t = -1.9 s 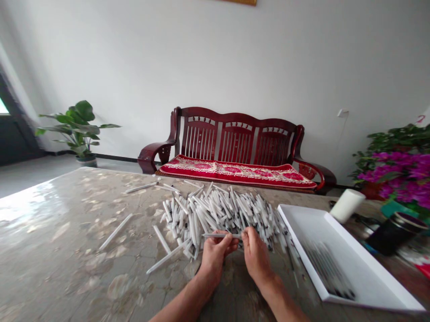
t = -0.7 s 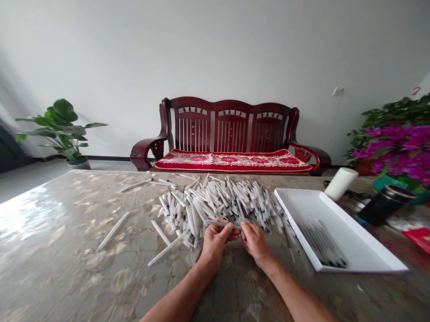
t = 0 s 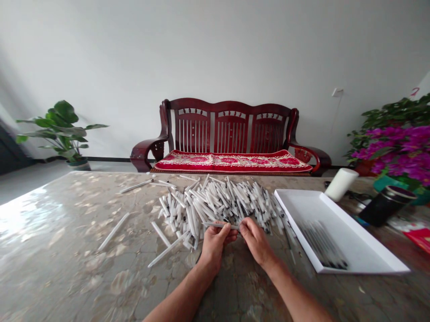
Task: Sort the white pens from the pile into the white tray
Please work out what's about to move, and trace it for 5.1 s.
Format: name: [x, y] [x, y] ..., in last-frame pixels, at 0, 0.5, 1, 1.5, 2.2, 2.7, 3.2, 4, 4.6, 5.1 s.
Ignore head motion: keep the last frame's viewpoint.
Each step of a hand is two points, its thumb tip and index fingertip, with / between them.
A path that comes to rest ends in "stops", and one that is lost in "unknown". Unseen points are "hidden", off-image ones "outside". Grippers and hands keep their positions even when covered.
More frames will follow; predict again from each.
translucent white pen: [224, 225] [224, 224] [225, 224] [236, 243] [222, 217] [223, 217] [229, 219] [237, 218] [303, 221] hidden
left hand: [233, 224]/[229, 228] [234, 223]/[229, 226] [238, 226]/[234, 226] [238, 228]/[237, 236] [222, 214]/[220, 215] [225, 216]/[221, 216] [227, 218]/[223, 218] [233, 225]/[227, 220] [234, 229]/[232, 226] [233, 229]/[232, 226]
right hand: [241, 223]/[239, 232] [239, 221]/[240, 233] [245, 217]/[245, 234] [251, 216]/[248, 221] [265, 221]/[260, 216] [249, 217]/[251, 215] [243, 220]/[246, 219] [249, 214]/[248, 214] [301, 202]/[299, 205] unknown

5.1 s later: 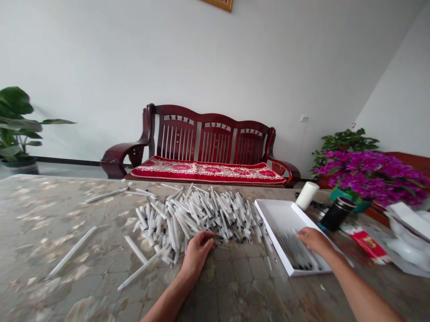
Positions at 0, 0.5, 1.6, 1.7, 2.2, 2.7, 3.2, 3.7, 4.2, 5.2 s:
translucent white pen: hidden hidden [200, 232] [197, 230] [192, 229] [190, 229] [197, 227] [199, 227] [196, 226] [202, 230]
thin pen refill: hidden hidden hidden hidden hidden [232, 221] [220, 226] hidden hidden hidden
left hand: [216, 240]/[215, 237] [213, 239]/[214, 237] [204, 225]/[203, 232] [200, 223]/[199, 230] [195, 223]/[195, 228] [190, 226]/[192, 229] [200, 223]/[199, 229] [202, 222]/[199, 228] [201, 222]/[196, 227] [207, 225]/[203, 229]

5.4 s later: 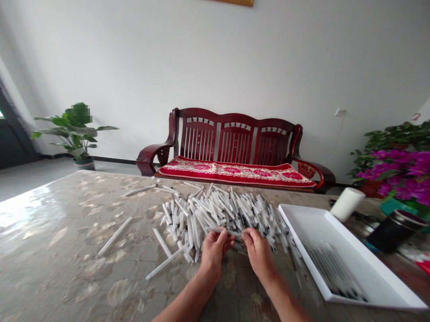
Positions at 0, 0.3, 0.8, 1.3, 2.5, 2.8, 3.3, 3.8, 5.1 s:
translucent white pen: [225, 232] [225, 232] [226, 233] [227, 234] [238, 251] [223, 233] stops
left hand: [228, 229]/[225, 232] [229, 229]/[226, 233] [229, 231]/[227, 234] [231, 231]/[227, 235] [244, 238]/[240, 249] [229, 228]/[227, 234] [229, 228]/[225, 233] [229, 229]/[226, 232] [227, 228]/[223, 230]
right hand: [243, 232]/[241, 237] [243, 231]/[240, 239] [244, 231]/[243, 245] [243, 231]/[242, 246] [259, 223]/[255, 233] [255, 237]/[250, 236] [256, 243]/[248, 242] [255, 243]/[251, 244] [250, 230]/[248, 229]

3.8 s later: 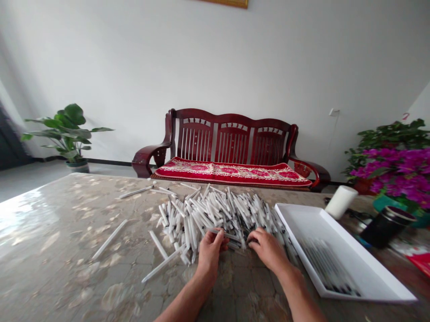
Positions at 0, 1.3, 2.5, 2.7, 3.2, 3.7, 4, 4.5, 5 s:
translucent white pen: [222, 233] [220, 232] [222, 231] [224, 231] [226, 233] [228, 237] [226, 234] [231, 236] [333, 230]
left hand: [226, 229]/[222, 232] [224, 228]/[219, 230] [223, 228]/[218, 230] [223, 228]/[219, 230] [226, 230]/[221, 233] [231, 234]/[226, 235] [227, 232]/[223, 233] [236, 240]/[229, 236] [237, 240]/[230, 237]
right hand: [252, 243]/[248, 244] [247, 229]/[245, 229] [243, 234]/[240, 228] [243, 232]/[242, 230] [238, 237]/[237, 233] [240, 239]/[241, 240] [240, 237]/[239, 230] [243, 232]/[243, 230] [321, 220]/[322, 225]

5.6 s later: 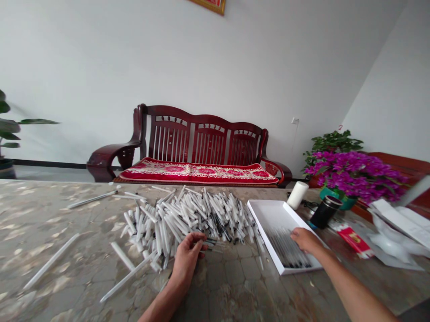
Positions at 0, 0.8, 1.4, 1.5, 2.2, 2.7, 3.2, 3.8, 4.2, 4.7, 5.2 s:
translucent white pen: hidden hidden [194, 233] [191, 233] [191, 232] [182, 230] [177, 229] [203, 238] [188, 231] stops
left hand: [207, 239]/[205, 238] [208, 241]/[207, 239] [202, 229]/[202, 234] [198, 227]/[198, 234] [196, 226]/[194, 231] [186, 225]/[186, 230] [183, 221]/[183, 230] [210, 231]/[206, 241] [197, 226]/[193, 231] stops
right hand: [292, 236]/[295, 242] [232, 221]/[232, 219] [209, 239]/[203, 237] [216, 235]/[210, 232] [230, 234]/[230, 237] [227, 231]/[225, 233] [223, 234]/[221, 238] [214, 239]/[219, 242] [214, 234]/[207, 231] [215, 234]/[210, 235] [215, 229]/[212, 229]

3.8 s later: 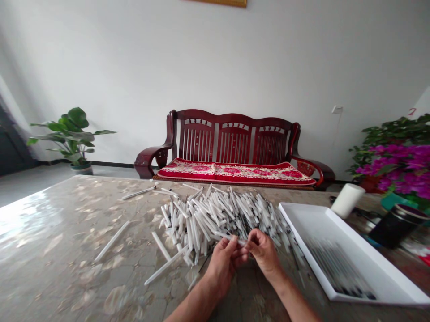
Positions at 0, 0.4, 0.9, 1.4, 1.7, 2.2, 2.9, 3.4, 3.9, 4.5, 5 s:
translucent white pen: [232, 239] [216, 230] [218, 230] [218, 230] [221, 230] [225, 232] [227, 234] [228, 234] [228, 234] [228, 234] [235, 243]
left hand: [239, 233]/[235, 242] [226, 226]/[221, 230] [226, 225]/[223, 230] [226, 226]/[222, 229] [229, 226]/[224, 230] [233, 228]/[228, 231] [235, 232]/[231, 234] [236, 232]/[232, 235] [237, 233]/[233, 236] [238, 234]/[233, 237] [244, 237]/[247, 260]
right hand: [244, 241]/[249, 245] [243, 236]/[236, 232] [244, 236]/[239, 235] [244, 230]/[241, 230] [240, 233]/[240, 230] [241, 233]/[242, 233] [247, 229]/[245, 246] [245, 232]/[244, 245] [244, 233]/[244, 245] [245, 230]/[246, 248] [250, 231]/[254, 247]

